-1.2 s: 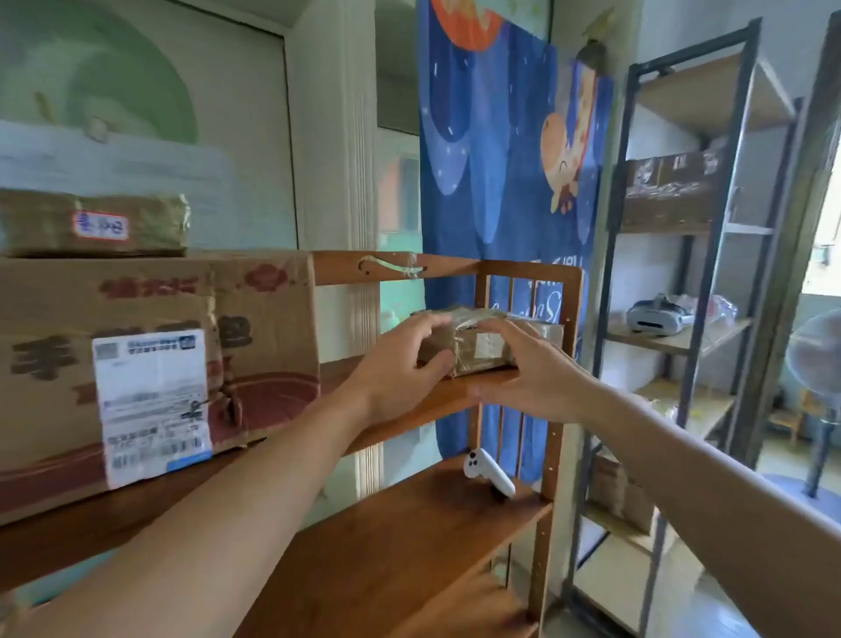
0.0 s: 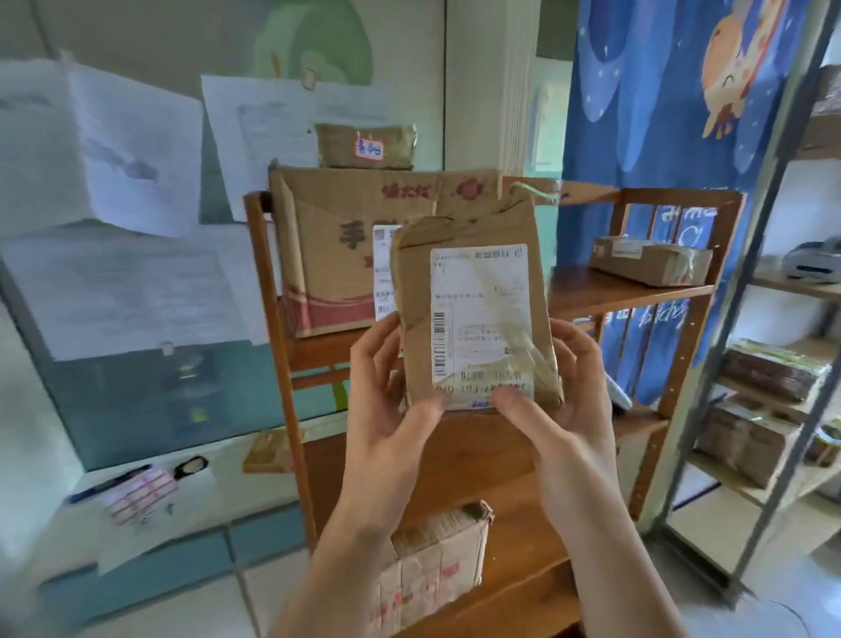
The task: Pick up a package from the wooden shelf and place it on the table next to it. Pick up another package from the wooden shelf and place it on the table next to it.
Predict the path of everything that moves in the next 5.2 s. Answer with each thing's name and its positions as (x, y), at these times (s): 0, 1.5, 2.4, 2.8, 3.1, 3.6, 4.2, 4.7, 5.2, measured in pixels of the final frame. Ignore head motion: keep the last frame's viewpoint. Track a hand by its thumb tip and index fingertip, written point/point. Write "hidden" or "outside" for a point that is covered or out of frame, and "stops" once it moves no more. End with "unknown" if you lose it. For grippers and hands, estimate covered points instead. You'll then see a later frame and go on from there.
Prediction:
crumpled tape-wrapped brown package: (474, 305) hidden outside hidden hidden hidden hidden hidden hidden

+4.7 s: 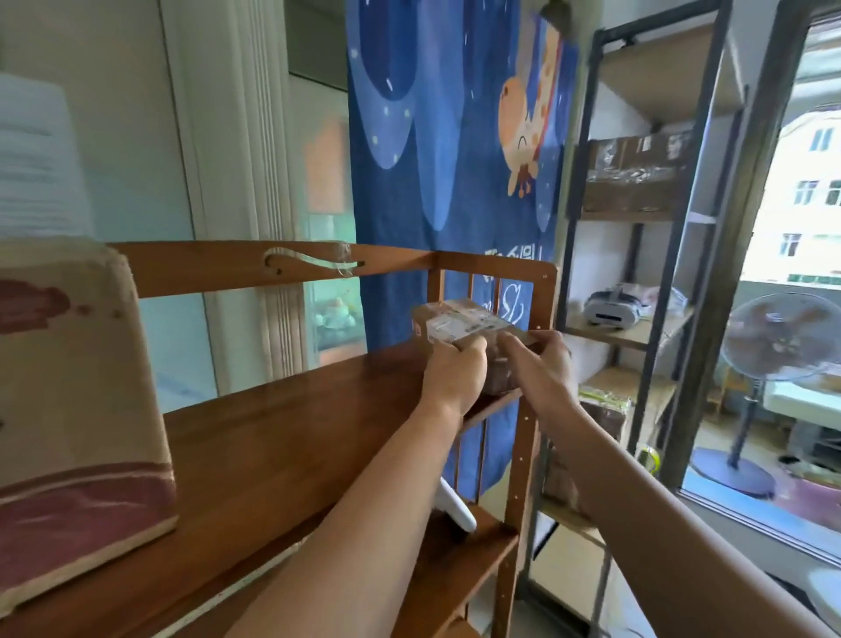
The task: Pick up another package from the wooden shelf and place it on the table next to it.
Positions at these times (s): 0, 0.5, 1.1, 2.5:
flat cardboard box with red-printed tape and white label: (470, 337) (404, 569) hidden hidden
left hand: (478, 337)/(468, 340) outside unknown
right hand: (498, 328)/(519, 334) outside unknown

